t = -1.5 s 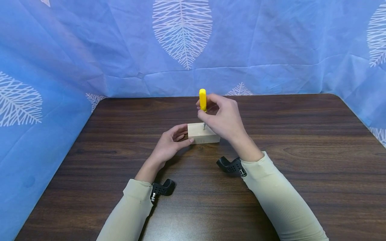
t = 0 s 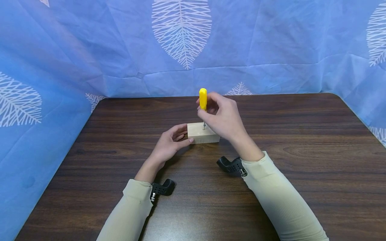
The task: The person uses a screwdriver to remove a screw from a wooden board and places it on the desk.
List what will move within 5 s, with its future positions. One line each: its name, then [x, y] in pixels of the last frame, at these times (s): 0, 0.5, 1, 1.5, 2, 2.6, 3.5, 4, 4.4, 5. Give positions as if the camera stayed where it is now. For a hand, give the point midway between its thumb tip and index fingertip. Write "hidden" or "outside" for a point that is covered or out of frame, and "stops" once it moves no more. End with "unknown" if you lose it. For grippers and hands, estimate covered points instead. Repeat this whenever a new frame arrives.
yellow-handled screwdriver: [204, 106] [204, 107] [201, 107] [205, 106] [204, 105] [206, 105] [265, 115] [268, 133] [265, 138] [265, 139]
right hand: [203, 107] [204, 109] [200, 109] [205, 107] [203, 105] [205, 105] [264, 112] [268, 128] [265, 133] [269, 125]

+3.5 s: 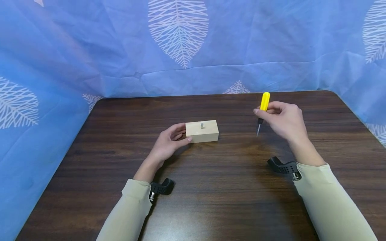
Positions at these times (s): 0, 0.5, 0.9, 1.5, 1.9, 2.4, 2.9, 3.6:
yellow-handled screwdriver: [262, 113] [266, 131] [263, 137] [263, 137] [263, 137] [263, 137] [263, 137] hidden
small metal screw: [202, 126] [202, 126] [202, 126] [202, 126] [202, 126] [202, 125] [201, 125] [228, 130]
right hand: [262, 110] [266, 126] [263, 131] [267, 123] [235, 119] [207, 126] [205, 126] [229, 126]

